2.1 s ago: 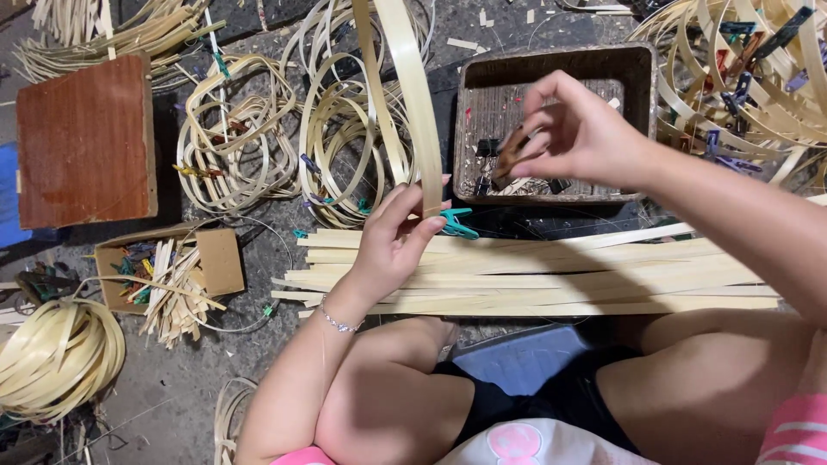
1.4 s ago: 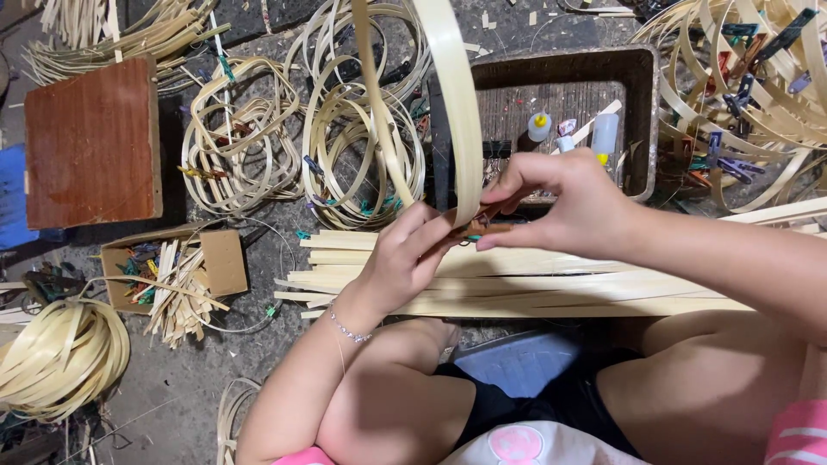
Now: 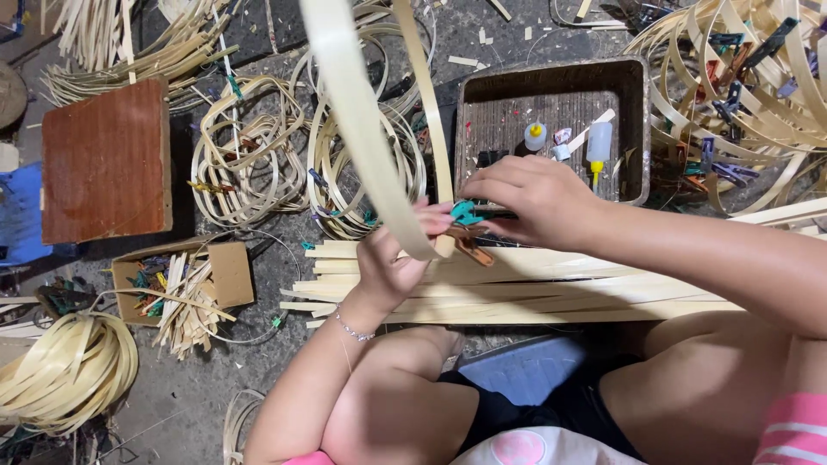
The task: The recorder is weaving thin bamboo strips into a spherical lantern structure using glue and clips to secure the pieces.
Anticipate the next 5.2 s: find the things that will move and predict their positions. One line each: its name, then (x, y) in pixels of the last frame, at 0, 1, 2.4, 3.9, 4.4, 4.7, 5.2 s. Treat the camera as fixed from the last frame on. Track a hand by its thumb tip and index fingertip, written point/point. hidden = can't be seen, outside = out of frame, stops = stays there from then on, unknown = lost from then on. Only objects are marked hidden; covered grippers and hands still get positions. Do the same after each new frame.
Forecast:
bamboo strip hoop: (381, 116) (432, 93) (404, 128) (441, 150) (439, 147) (439, 177) (455, 187)
teal clothespin: (465, 213) (462, 220) (462, 205) (416, 179) (416, 180) (461, 202) (464, 208)
brown clothespin: (473, 249) (468, 194) hidden (464, 197) (468, 202) (486, 244) (483, 258)
left hand: (439, 236)/(444, 227) (435, 219)/(432, 208) (441, 222)/(438, 219) (433, 209)/(429, 206) (432, 209)/(429, 203) (459, 249)/(451, 231) (460, 251)/(455, 238)
right hand: (485, 226)/(467, 194) (473, 241)/(463, 205) (474, 225)/(467, 193) (481, 202)/(470, 206) (479, 220)/(476, 211) (467, 229)/(445, 172) (464, 242)/(450, 200)

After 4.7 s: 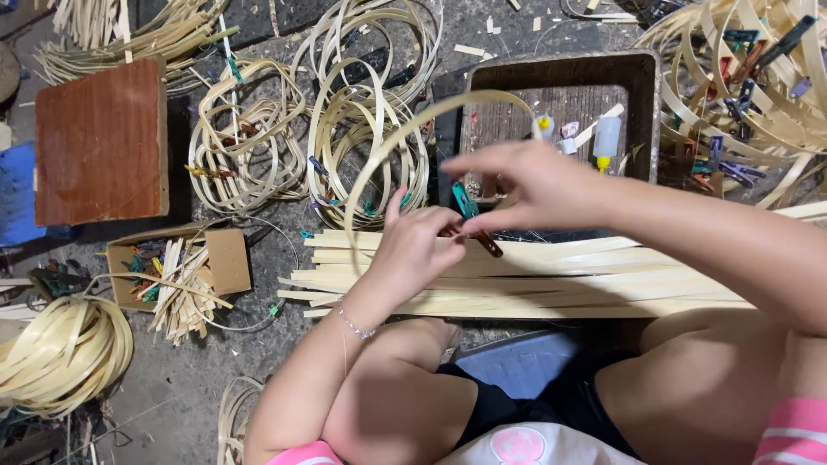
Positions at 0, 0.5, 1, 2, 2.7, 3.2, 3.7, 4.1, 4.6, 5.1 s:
bamboo strip hoop: (443, 174) (459, 184) (282, 160) (370, 122) stops
teal clothespin: (464, 200) (465, 206) (344, 163) hidden hidden (397, 137) stops
brown clothespin: (488, 243) (485, 256) (373, 177) hidden hidden hidden hidden hidden hidden hidden
long flat bamboo strip: hidden hidden (653, 238) (573, 229) (476, 157) (458, 105) (548, 229) (615, 222) (744, 278) (587, 151)
left hand: (461, 247)/(454, 229) (462, 248)/(458, 235) (362, 177)/(357, 178) (432, 183)/(427, 157) (323, 154)/(357, 107) (127, 170)/(182, 111) (206, 109)/(314, 82) (477, 148)/(523, 144) (245, 89)/(236, 70) (158, 178)/(140, 162)
right hand: (472, 226)/(452, 168) (467, 239)/(454, 197) (540, 127)/(536, 110) (603, 233)/(612, 230) (691, 182)/(685, 156) outside unknown

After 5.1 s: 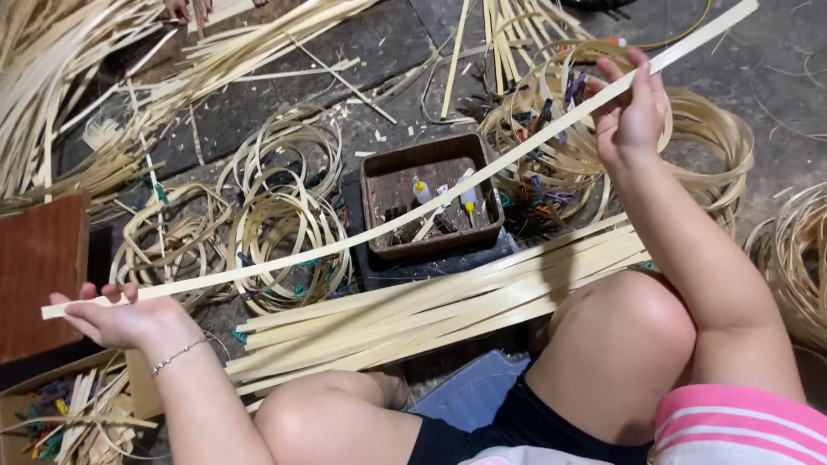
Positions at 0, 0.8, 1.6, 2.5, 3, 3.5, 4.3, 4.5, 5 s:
long flat bamboo strip: (426, 209) (430, 158) (437, 172) (435, 171) (334, 124) (248, 193) (286, 182) (282, 177) (274, 186)
short bamboo glue stick: (442, 207) (442, 207) (442, 207) (442, 207) (442, 207) (442, 207) (442, 207) (424, 216) (436, 209)
left hand: (64, 312)/(45, 299) (418, 274)/(435, 255) (417, 277)/(436, 261) (416, 272)/(428, 267) (309, 243)/(320, 239) (253, 250)/(254, 235) (287, 236)/(287, 220) stops
right hand: (647, 65)/(636, 50) (464, 230)/(481, 213) (465, 226)/(485, 214) (463, 226)/(480, 212) (438, 228)/(435, 222) (411, 227)/(407, 226) (472, 218)/(471, 217) (445, 232)/(431, 228) (458, 217)/(454, 212)

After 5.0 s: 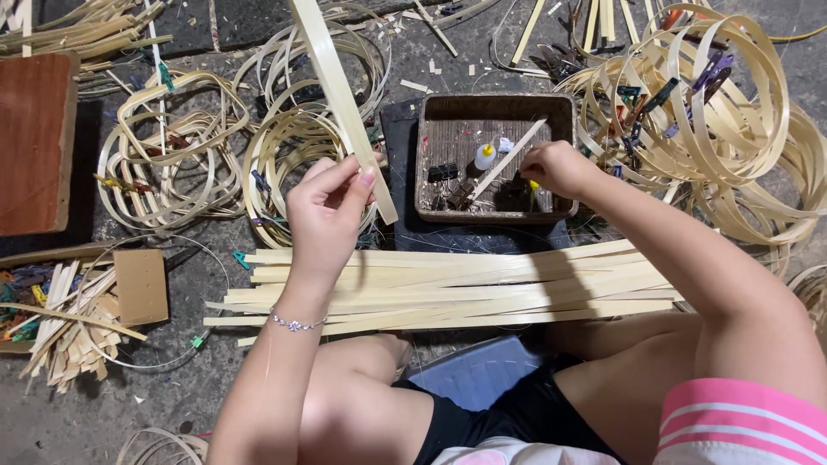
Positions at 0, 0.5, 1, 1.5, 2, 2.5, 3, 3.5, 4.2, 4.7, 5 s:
long flat bamboo strip: (336, 90) (565, 153) (685, 257) (537, 256) (506, 271) (506, 271) (506, 271) hidden hidden hidden hidden
bunch of bamboo hoops with purple clips: (708, 103) (708, 103) (708, 103) (708, 103) (698, 105) outside (826, 69) (739, 41) (358, 137) (350, 68) outside
left hand: (373, 174)/(377, 154) (427, 254)/(441, 241) (416, 262)/(435, 267) (262, 216)/(268, 209) (244, 242)/(219, 216) (241, 250)/(238, 229) (247, 242)/(239, 222) (554, 255)/(538, 170) (409, 189)/(408, 171) (358, 36)/(376, 61) (358, 112)/(357, 97)
right hand: (526, 177)/(522, 170) (538, 124)/(612, 54) (669, 259)/(674, 229) (697, 252)/(701, 245) (682, 186)/(705, 165) (812, 143)/(815, 126) outside outside (452, 214)/(435, 144) (402, 101)/(391, 98) (432, 35)/(430, 33)

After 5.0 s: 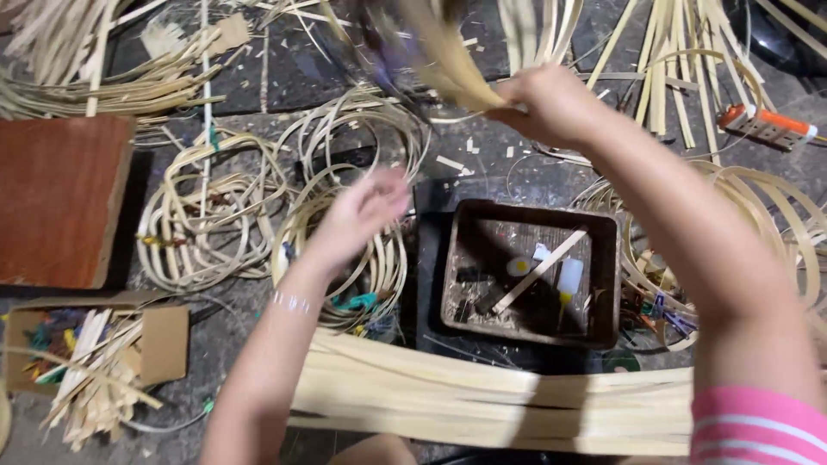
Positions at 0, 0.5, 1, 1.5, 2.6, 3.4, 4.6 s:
bunch of bamboo hoops with purple clips: (446, 45) (506, 137) (639, 135) stops
bunch of bamboo hoops with multicolored clips: (737, 232) (737, 232) (745, 228) (771, 229) (748, 253) (712, 237) hidden
left hand: (402, 207)/(404, 184) (354, 310)/(357, 295) (341, 312)/(347, 291) (372, 326)/(383, 304) (427, 366)/(439, 338) (424, 369)/(433, 339) (603, 373)/(617, 346)
right hand: (490, 126)/(487, 121) (544, 198)/(542, 191) (710, 309)/(720, 247) (690, 289)/(683, 283) (640, 310)/(657, 285) (622, 284)/(668, 253) outside

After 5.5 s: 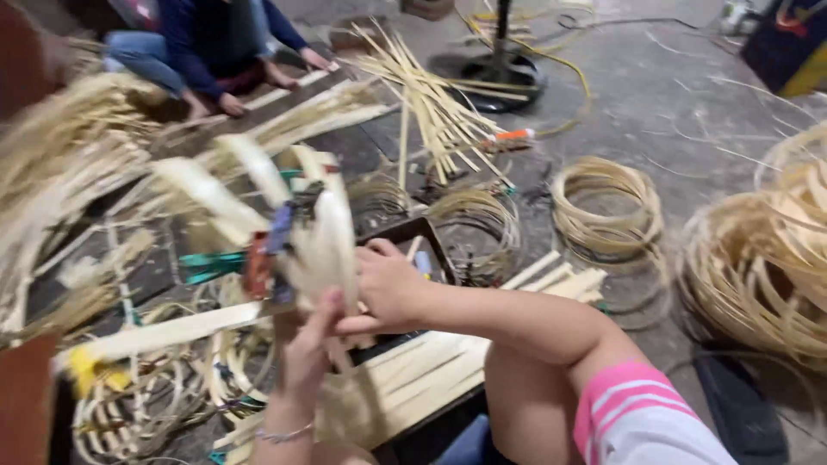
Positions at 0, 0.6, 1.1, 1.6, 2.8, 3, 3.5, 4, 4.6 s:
bunch of bamboo hoops with multicolored clips: (258, 239) (269, 251) (218, 271) hidden (282, 298) (298, 289) (323, 305) (331, 290) (343, 290)
left hand: (333, 292)/(328, 265) (343, 313)/(350, 307) (279, 362)/(289, 340) unknown
right hand: (341, 331)/(332, 283) (365, 348)/(362, 338) (355, 329)/(352, 310) (347, 260)/(354, 230) (372, 301)/(345, 252) (383, 345)/(333, 265) (402, 353)/(373, 336) (379, 315)/(363, 306) (408, 200)/(407, 221)

